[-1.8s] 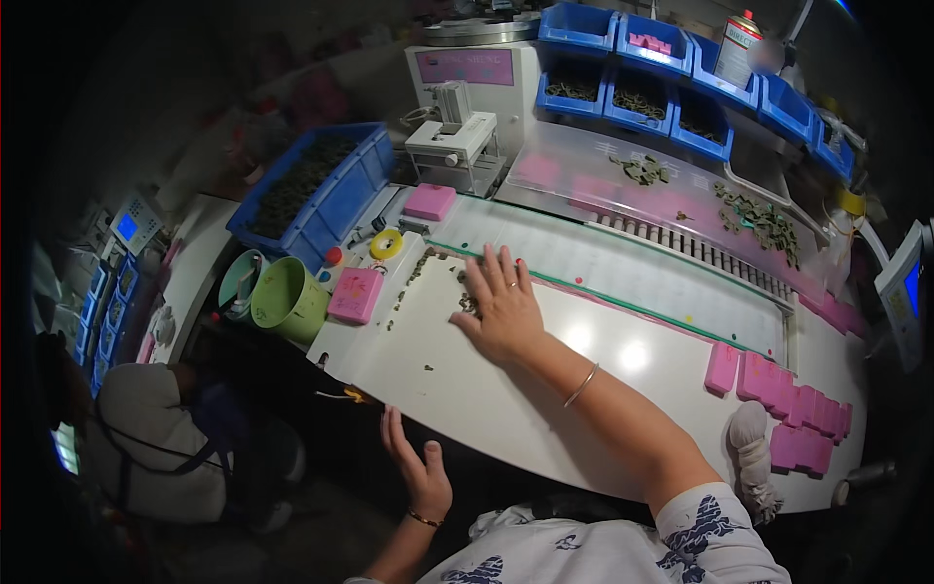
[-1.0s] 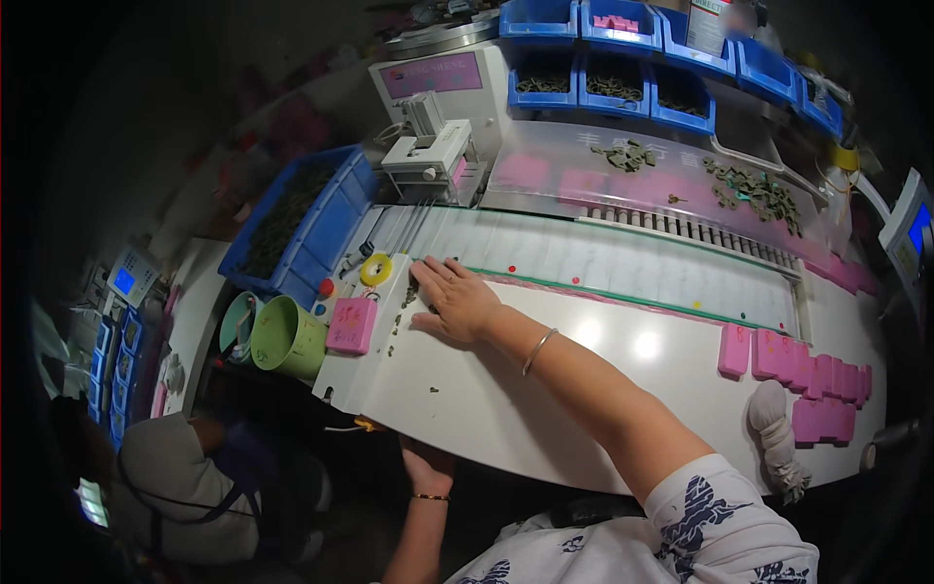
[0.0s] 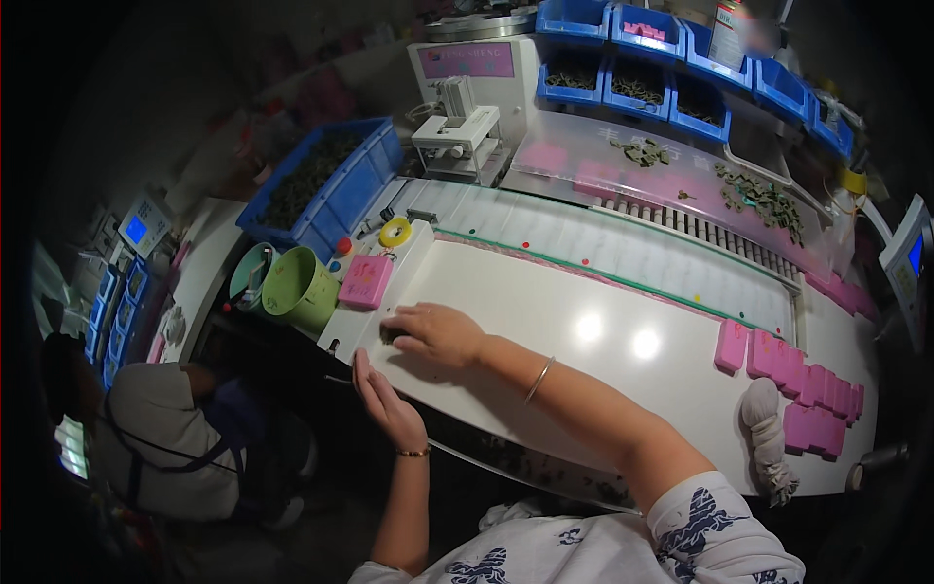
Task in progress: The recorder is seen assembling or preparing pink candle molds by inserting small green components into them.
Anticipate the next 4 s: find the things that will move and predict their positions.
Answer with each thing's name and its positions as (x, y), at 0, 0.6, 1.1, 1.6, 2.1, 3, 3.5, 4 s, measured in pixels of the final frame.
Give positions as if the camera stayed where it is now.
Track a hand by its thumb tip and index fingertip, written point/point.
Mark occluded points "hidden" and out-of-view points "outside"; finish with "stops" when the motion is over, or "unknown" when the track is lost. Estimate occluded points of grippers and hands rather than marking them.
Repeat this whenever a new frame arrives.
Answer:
white cloth powder pouch: (765, 432) (765, 432) (765, 432) (765, 432) (765, 432) (764, 430) (841, 432) (844, 427)
left hand: (368, 374)/(361, 351) (352, 389)/(359, 369) (356, 386)/(353, 371) (343, 376)/(354, 361) (362, 398)/(379, 381) (712, 356)/(736, 323) (777, 380)/(796, 347) (815, 437)/(829, 400)
right hand: (398, 342)/(391, 319) (389, 410)/(380, 393) (420, 364)/(408, 333) (381, 404)/(363, 377) (437, 377)/(431, 321) (736, 453)/(772, 409) (834, 432)/(843, 412) (853, 405)/(850, 396)

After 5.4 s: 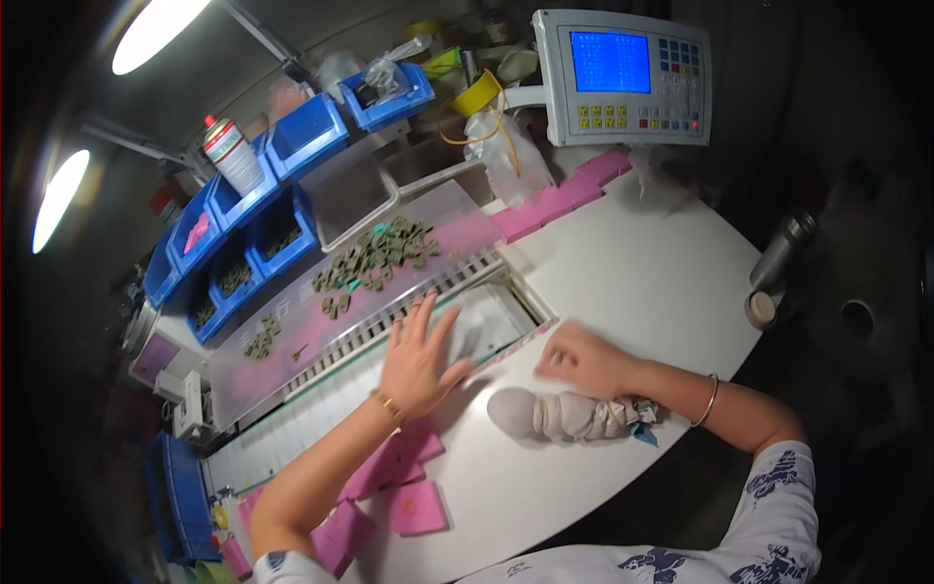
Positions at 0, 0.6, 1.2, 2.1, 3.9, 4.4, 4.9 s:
pink mold with yellow cavity: (417, 508) (417, 508) (417, 508) (417, 508) (448, 513) (440, 516) (440, 508)
green wax casting: hidden hidden hidden hidden (465, 523) (446, 509) (430, 496)
wide pink mold with red V: hidden (527, 231) (565, 301) (495, 407) stops
wide pink mold with red V: hidden (561, 212) (596, 278) (533, 386) stops
wide pink mold: hidden (584, 190) (615, 250) (558, 375) stops
wide pink mold: hidden hidden (635, 230) hidden (623, 333) stops
pink mold with red mark: hidden hidden (646, 209) (664, 290) stops
left hand: (470, 364)/(453, 310) (529, 245)/(499, 211) (583, 312)/(559, 270) (351, 435)/(341, 416) (418, 498)/(421, 482) (476, 557)/(463, 534) (413, 493)/(422, 481)
right hand: (537, 382)/(550, 363) (604, 150)/(634, 132) (640, 210)/(652, 191) (589, 326)/(587, 298) (474, 546)/(486, 529) (441, 502)/(423, 490) (447, 509)/(449, 474)

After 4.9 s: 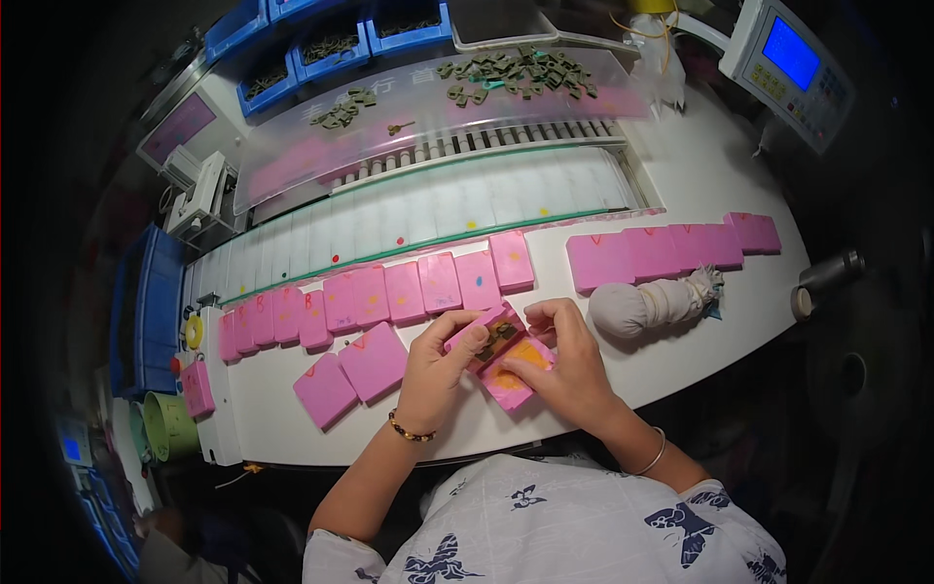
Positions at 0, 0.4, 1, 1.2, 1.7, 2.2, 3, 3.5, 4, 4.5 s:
pink mold with yellow cavity: (504, 358) (507, 362) (509, 372) (501, 370) (503, 373) (499, 376) (501, 381) stops
green wax casting: (496, 340) (494, 346) (496, 356) (487, 357) (487, 357) (487, 356) (495, 362) (494, 364) (502, 359) (503, 362)
left hand: (482, 330)/(488, 321) (471, 330)/(486, 334) (491, 325)/(498, 326) (475, 316)/(490, 318) (476, 311)/(491, 307) (474, 309)/(483, 303) (490, 313)/(500, 310) (489, 313)/(498, 309) (491, 318)/(495, 310) (495, 319)/(496, 310)
right hand: (510, 361)/(530, 318) (517, 348)/(530, 327) (519, 349)/(524, 329) (514, 352)/(516, 328) (518, 354)/(509, 330) (515, 357)/(501, 325) (493, 376)/(500, 347) (492, 378)/(483, 354) (497, 388)/(483, 369) (497, 391)/(496, 379)

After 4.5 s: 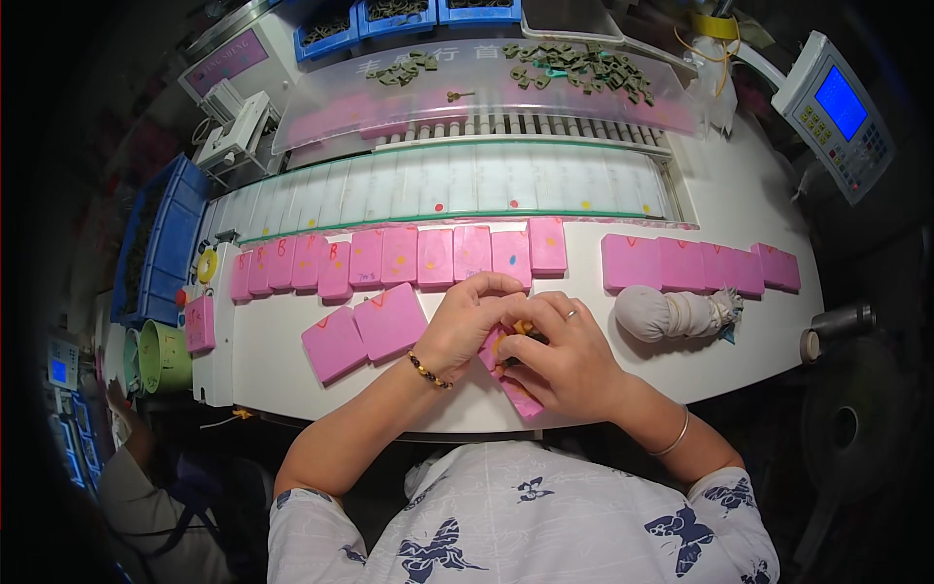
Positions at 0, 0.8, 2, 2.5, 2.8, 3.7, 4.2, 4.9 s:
pink mold with yellow cavity: (514, 368) (522, 366) (527, 358) (530, 357) stops
green wax casting: (522, 343) (521, 353) (527, 342) (533, 341) (541, 345) (547, 352) (540, 335) (536, 332)
left hand: (520, 300)/(521, 292) (502, 332)/(510, 317) (513, 306)/(519, 292) (512, 305)/(519, 290) (522, 303)/(527, 286) (526, 305)/(529, 284) (524, 302)/(528, 288) (522, 323)/(538, 317)
right hand: (511, 372)/(513, 359) (522, 359)/(518, 339) (531, 352)/(527, 335) (533, 352)/(527, 334) (545, 352)/(536, 337) (545, 369)/(538, 350) (555, 357)/(573, 311) (566, 354)/(563, 326)

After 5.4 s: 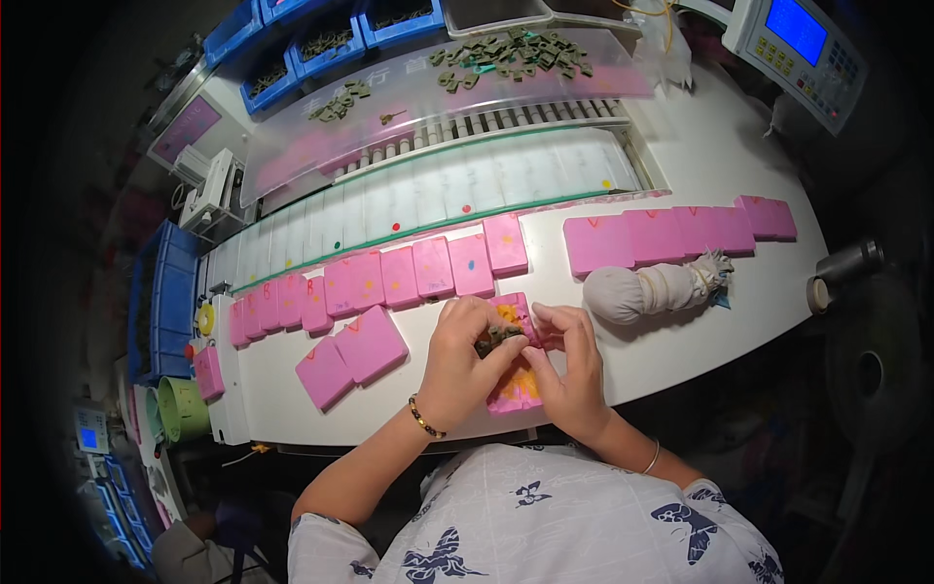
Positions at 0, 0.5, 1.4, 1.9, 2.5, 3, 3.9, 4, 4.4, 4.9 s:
pink mold with yellow cavity: (514, 355) (513, 350) (506, 323) (499, 329) stops
green wax casting: (499, 339) (480, 341) (410, 288) (461, 325) (477, 323) (473, 304) (555, 294) (567, 289) (516, 288) (470, 307)
small pink and yellow mold insert: hidden hidden hidden hidden (456, 306) (455, 295) (360, 275) (374, 278) (451, 298) hidden
left hand: (519, 342)/(502, 332) (501, 348)/(488, 335) (417, 298)/(426, 278) (479, 336)/(474, 323) (487, 333)/(468, 284) (481, 323)/(460, 284) (352, 285)/(355, 274) (365, 287)/(368, 279) (436, 303)/(432, 288) (461, 321)/(473, 324)
right hand: (531, 345)/(539, 307) (526, 331)/(528, 299) (521, 273)/(511, 244) (468, 326)/(468, 311) (502, 308)/(504, 310) (487, 305)/(476, 275) (522, 305)/(521, 295) (544, 297)/(540, 283) (520, 305)/(498, 264) (525, 286)/(509, 241)

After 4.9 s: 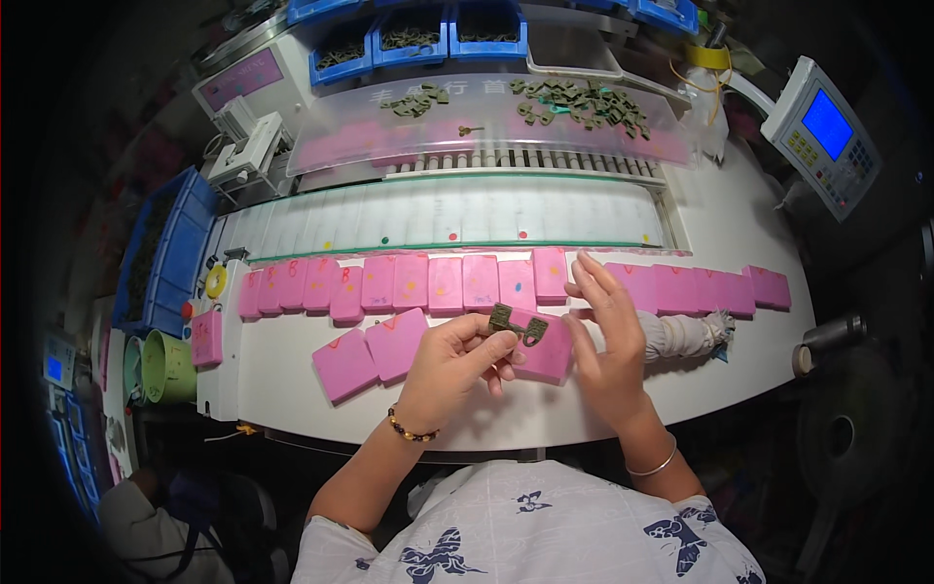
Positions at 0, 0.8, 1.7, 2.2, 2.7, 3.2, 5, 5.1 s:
pink mold with yellow cavity: (537, 349) (537, 349) (537, 349) (537, 349) (533, 344) (530, 350) (519, 361) (522, 360)
green wax casting: (517, 324) (523, 324) (537, 343) (537, 322) (532, 96) hidden hidden hidden
left hand: (507, 336)/(516, 341) (515, 341)/(521, 337) (507, 349)/(531, 331) (527, 332)/(528, 312) (537, 92)/(535, 81) (532, 221)/(534, 217) (514, 425)/(498, 308) (514, 426)/(499, 305)
right hand: (572, 313)/(571, 271) (548, 328)/(531, 316) (553, 321)/(534, 313) (557, 318)/(551, 301) (532, 379)/(545, 299) (538, 374)/(541, 326) (663, 378)/(656, 325) (676, 369)/(660, 322)

